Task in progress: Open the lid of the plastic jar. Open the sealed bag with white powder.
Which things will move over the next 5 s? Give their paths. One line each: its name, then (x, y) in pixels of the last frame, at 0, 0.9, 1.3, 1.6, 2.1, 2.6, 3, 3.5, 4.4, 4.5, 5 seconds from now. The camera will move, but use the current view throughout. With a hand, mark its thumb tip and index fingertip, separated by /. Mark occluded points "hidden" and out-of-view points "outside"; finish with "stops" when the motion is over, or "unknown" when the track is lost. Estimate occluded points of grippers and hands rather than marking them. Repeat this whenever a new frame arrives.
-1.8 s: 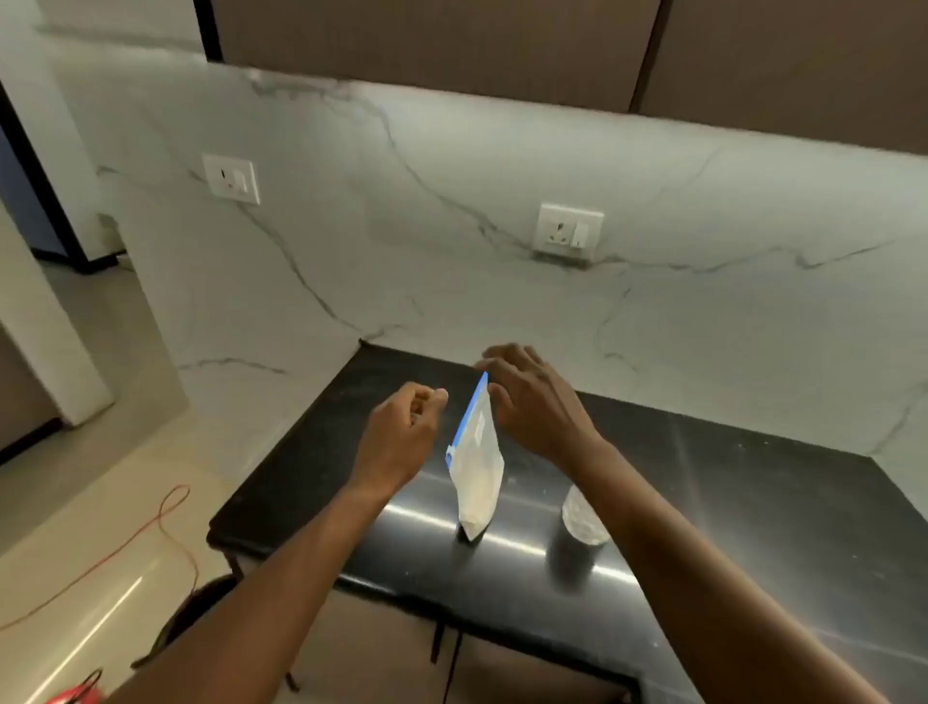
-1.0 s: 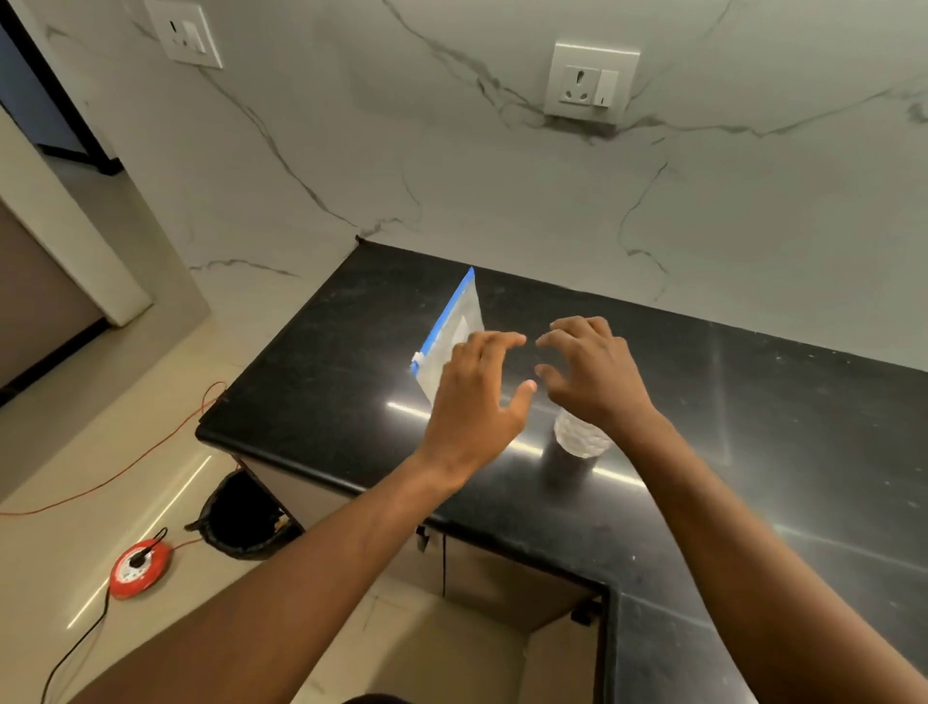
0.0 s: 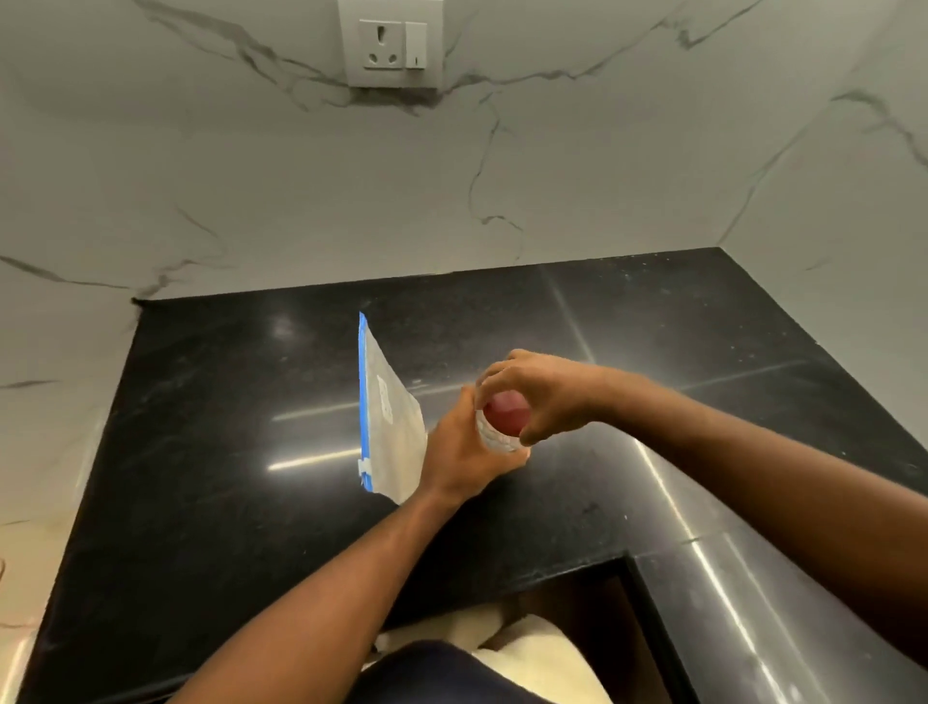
clear zip bag with blue seal: (389, 417) (389, 417) (389, 417) (389, 417) (389, 417) (389, 417) (395, 474) (389, 443) stops
red jar lid: (506, 411) (509, 412) (527, 393) (577, 328) (568, 399) stops
clear plastic jar: (497, 434) (508, 433) (530, 426) (522, 402) (516, 408) stops
left hand: (538, 444)/(501, 383) (539, 448)/(497, 394) (555, 442)/(508, 384) (546, 435)/(495, 391) (527, 447)/(477, 394) (385, 503)/(334, 493) (357, 490)/(345, 482) (355, 481)/(351, 475) (366, 420)/(378, 409) (369, 423)/(381, 410) (373, 432)/(386, 420)
right hand: (519, 445)/(476, 409) (529, 430)/(479, 412) (565, 418)/(512, 424) (560, 347)/(592, 320) (554, 402)/(573, 366) (375, 473)/(326, 455) (353, 464)/(324, 473) (389, 340)/(362, 331) (377, 401)/(366, 414) (381, 404)/(370, 416) (394, 406)/(389, 427)

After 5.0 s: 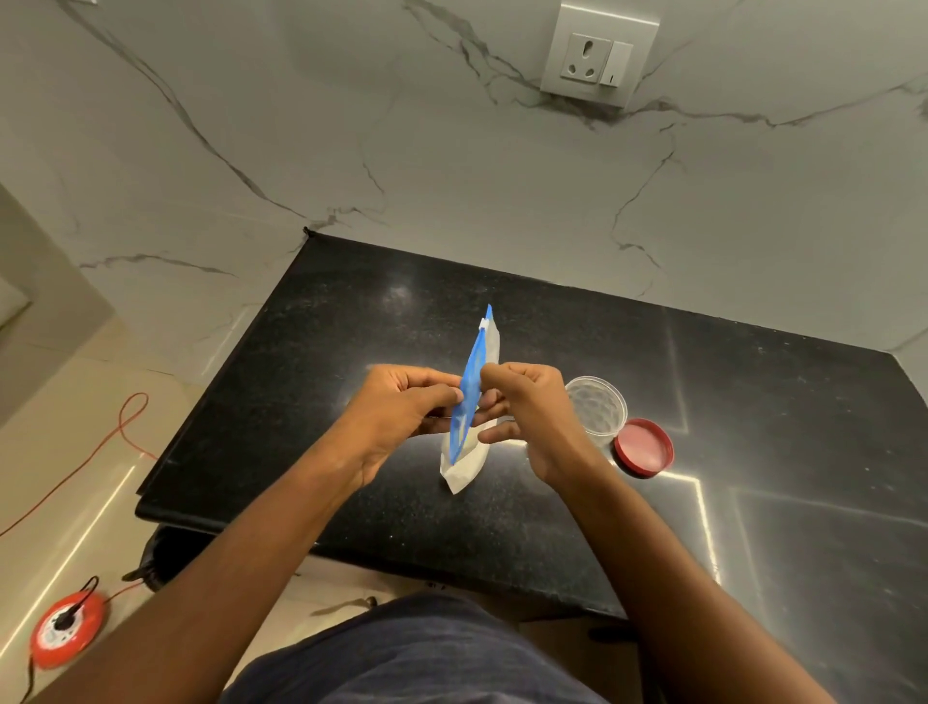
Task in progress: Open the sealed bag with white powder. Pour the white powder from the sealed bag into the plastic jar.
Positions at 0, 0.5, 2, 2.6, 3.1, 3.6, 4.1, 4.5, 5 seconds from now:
clear zip bag with blue seal: (470, 406) (472, 415) (740, 360) (700, 393) (671, 390) (669, 380) (670, 380) (665, 386) (662, 394)
left hand: (455, 394)/(471, 388) (479, 352)/(496, 350) (711, 281)/(705, 272) (633, 346)/(619, 336) (594, 347)/(592, 337) (595, 346)/(588, 332) (596, 344)/(590, 331) (582, 340)/(558, 314) (739, 346)/(724, 354)
right hand: (481, 379)/(470, 396) (497, 372)/(500, 388) (905, 397)/(864, 383) (833, 376)/(822, 361) (784, 352)/(778, 339) (783, 345)/(779, 328) (770, 340)/(790, 310) (739, 358)/(761, 354) (755, 365)/(748, 360)

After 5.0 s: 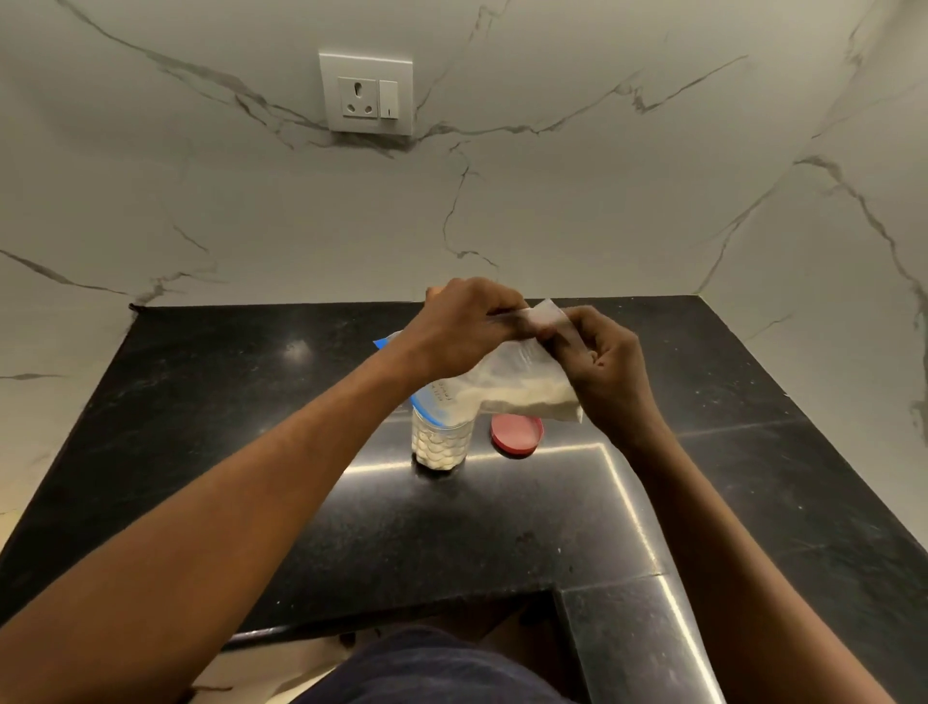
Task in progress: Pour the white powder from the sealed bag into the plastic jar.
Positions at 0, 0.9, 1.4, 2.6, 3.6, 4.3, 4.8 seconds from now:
clear zip bag with blue seal: (493, 377) (486, 367) (477, 363) (463, 361) (466, 359) stops
left hand: (527, 319)/(521, 329) (393, 337)/(354, 319) (403, 371)/(404, 367) (394, 371)/(399, 364) stops
right hand: (546, 332)/(542, 329) (567, 365)/(558, 385) (556, 355)/(543, 356) (533, 357)/(523, 352) (533, 352)/(529, 348) (537, 340)/(534, 340) (545, 336)/(539, 336)

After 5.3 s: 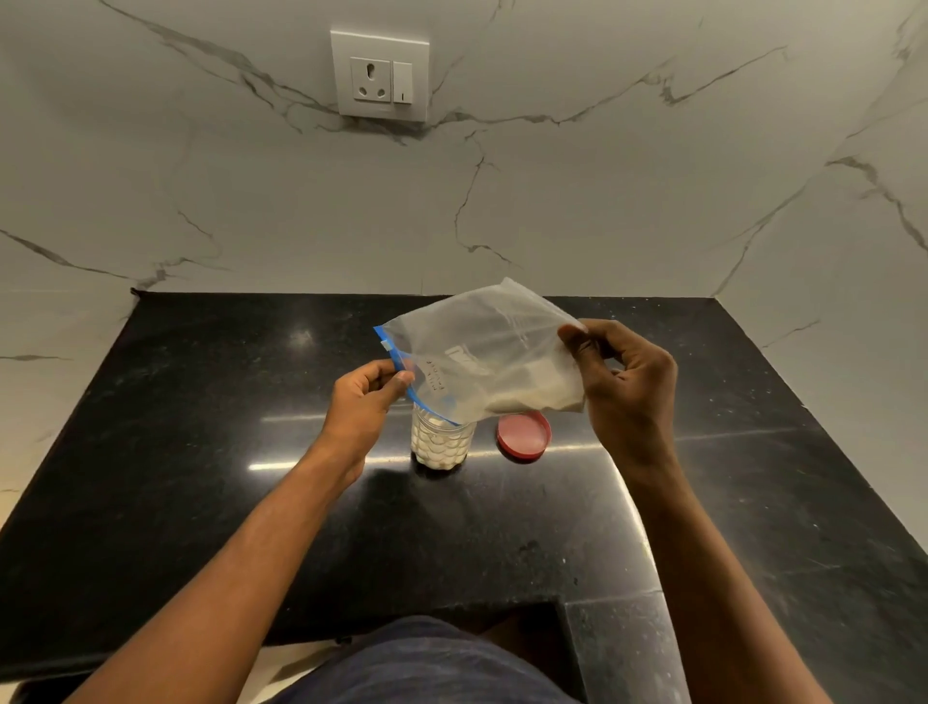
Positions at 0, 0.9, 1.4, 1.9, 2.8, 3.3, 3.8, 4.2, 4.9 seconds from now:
clear zip bag with blue seal: (484, 353) (475, 350) (472, 335) (465, 335) (451, 325) (443, 318) (449, 351) (471, 341) (484, 343)
left hand: (404, 374)/(414, 367) (402, 376)/(411, 366) (404, 379)/(412, 370) (406, 378)/(410, 372) (396, 374)/(400, 368) (394, 373)/(398, 367) (393, 372)/(396, 363) (401, 376)/(403, 361) (397, 372)/(394, 350)
right hand: (564, 334)/(558, 332) (544, 321)/(538, 319) (555, 353)/(569, 329) (529, 352)/(556, 321) (513, 360)/(528, 327) (517, 341)/(524, 309) (486, 433)/(505, 364) (478, 373)/(493, 355) (503, 361)/(519, 345)

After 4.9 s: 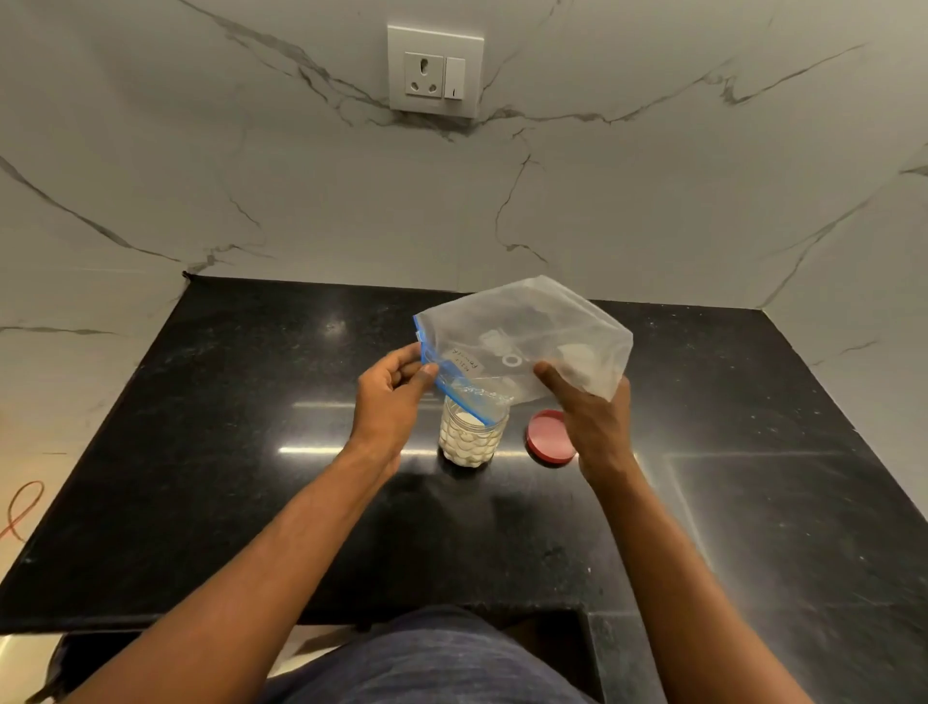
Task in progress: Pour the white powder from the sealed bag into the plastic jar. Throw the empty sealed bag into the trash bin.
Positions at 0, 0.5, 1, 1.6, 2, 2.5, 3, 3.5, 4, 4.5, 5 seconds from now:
clear zip bag with blue seal: (522, 344) (518, 283) (358, 327) (367, 396) (360, 415) (360, 416) (363, 433) (342, 467) (317, 450) (228, 479) (166, 520)
left hand: (433, 367)/(431, 345) (403, 252)/(416, 260) (257, 254)/(269, 261) (255, 370)/(228, 328) (251, 310)/(256, 284) (211, 349)/(226, 333) (248, 427)/(260, 407) (219, 458)/(219, 464) (216, 510)/(219, 477) (93, 503)/(121, 490) (38, 501)/(74, 506)
right hand: (540, 364)/(558, 348) (524, 344)/(521, 341) (397, 293)/(405, 262) (335, 318)/(329, 330) (296, 344)/(294, 344) (319, 305)/(317, 315) (356, 322)/(350, 330) (346, 446)/(340, 457) (358, 402)/(325, 410) (159, 500)/(140, 429) outside/(11, 524)

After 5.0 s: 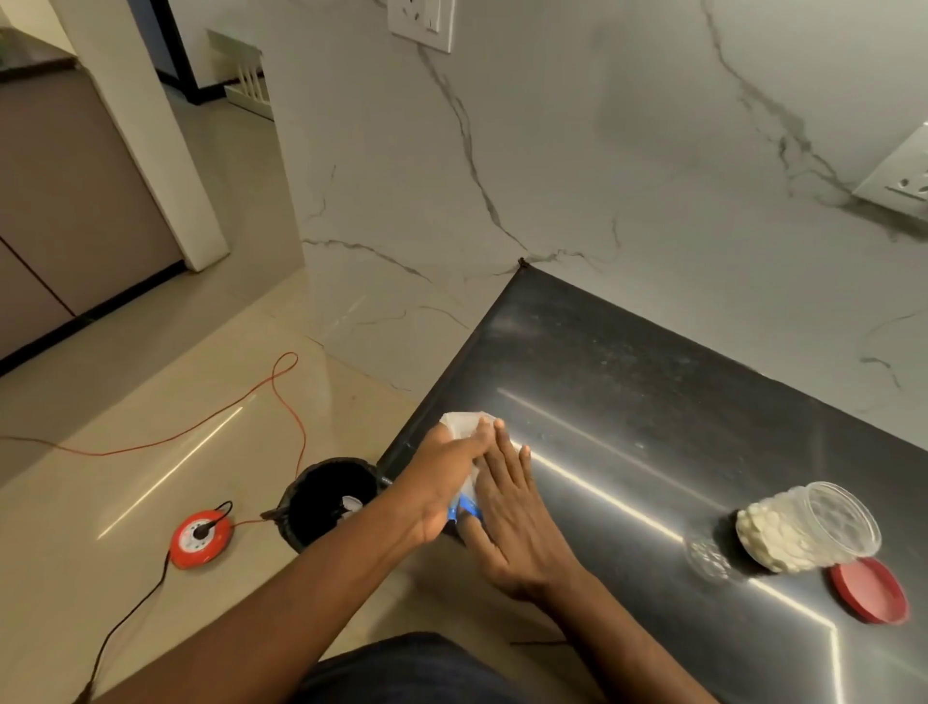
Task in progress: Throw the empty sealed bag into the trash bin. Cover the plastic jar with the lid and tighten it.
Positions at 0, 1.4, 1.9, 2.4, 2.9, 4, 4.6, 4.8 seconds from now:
clear zip bag with blue seal: (464, 457) (340, 510) (340, 510) hidden hidden hidden hidden hidden
red jar lid: (870, 589) (870, 589) (870, 589) (870, 589) (870, 589) outside (823, 507) (817, 500)
left hand: (495, 424)/(491, 434) (264, 533)/(263, 537) (275, 458)/(283, 452) (463, 399)/(467, 393) (744, 543)/(736, 510) (838, 571)/(800, 496) (846, 573)/(804, 498) (847, 575)/(804, 498)
right hand: (461, 501)/(470, 430) (323, 499)/(344, 507) (299, 446)/(296, 444) (486, 403)/(487, 396) (800, 572)/(806, 574) outside (824, 530)/(822, 475) (805, 506)/(850, 506)

